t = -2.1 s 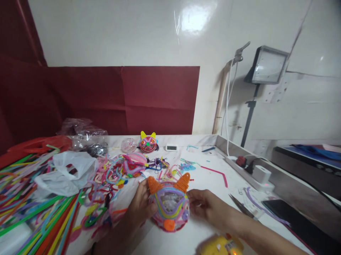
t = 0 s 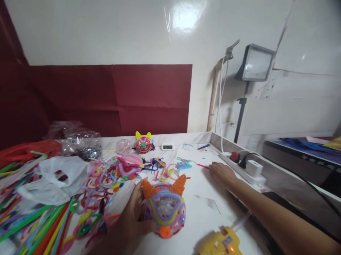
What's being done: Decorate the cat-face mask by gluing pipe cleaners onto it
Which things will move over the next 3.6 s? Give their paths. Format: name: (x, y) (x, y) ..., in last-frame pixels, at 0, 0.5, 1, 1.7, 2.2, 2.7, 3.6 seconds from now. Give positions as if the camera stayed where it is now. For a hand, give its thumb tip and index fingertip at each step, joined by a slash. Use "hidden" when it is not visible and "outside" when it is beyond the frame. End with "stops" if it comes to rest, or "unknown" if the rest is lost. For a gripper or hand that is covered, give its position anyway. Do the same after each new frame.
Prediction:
long dark pink pipe cleaner: (208, 168) (209, 168) (208, 178) (179, 201) (173, 199) (174, 201) (176, 203)
left hand: (155, 225)/(145, 179) (154, 232)/(146, 180) (155, 237)/(148, 181) (156, 232)/(149, 181) (156, 230)/(149, 181) (156, 236)/(150, 182) (157, 234)/(150, 182)
right hand: (208, 173)/(209, 169) (208, 171)/(210, 170) (207, 178)/(210, 185) (182, 199)/(177, 205) (182, 197)/(174, 200) (181, 197)/(175, 201) (183, 200)/(177, 204)

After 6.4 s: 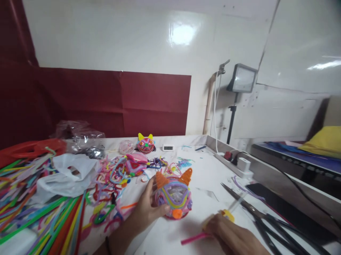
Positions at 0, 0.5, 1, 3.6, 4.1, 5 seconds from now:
left hand: (168, 206)/(160, 175) (167, 204)/(159, 176) (166, 197)/(158, 172) stops

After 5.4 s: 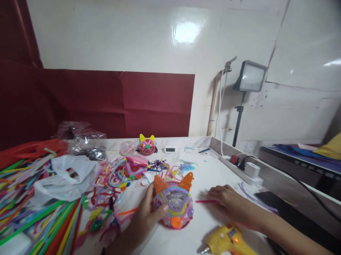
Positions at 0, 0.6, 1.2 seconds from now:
right hand: (216, 203)/(207, 207) (215, 205)/(204, 205) (205, 203)/(190, 193)

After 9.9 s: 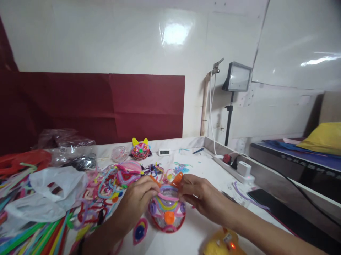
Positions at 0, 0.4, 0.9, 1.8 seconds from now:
right hand: (180, 193)/(179, 203) (177, 194)/(179, 202) (172, 192)/(176, 197) (173, 195)/(176, 198)

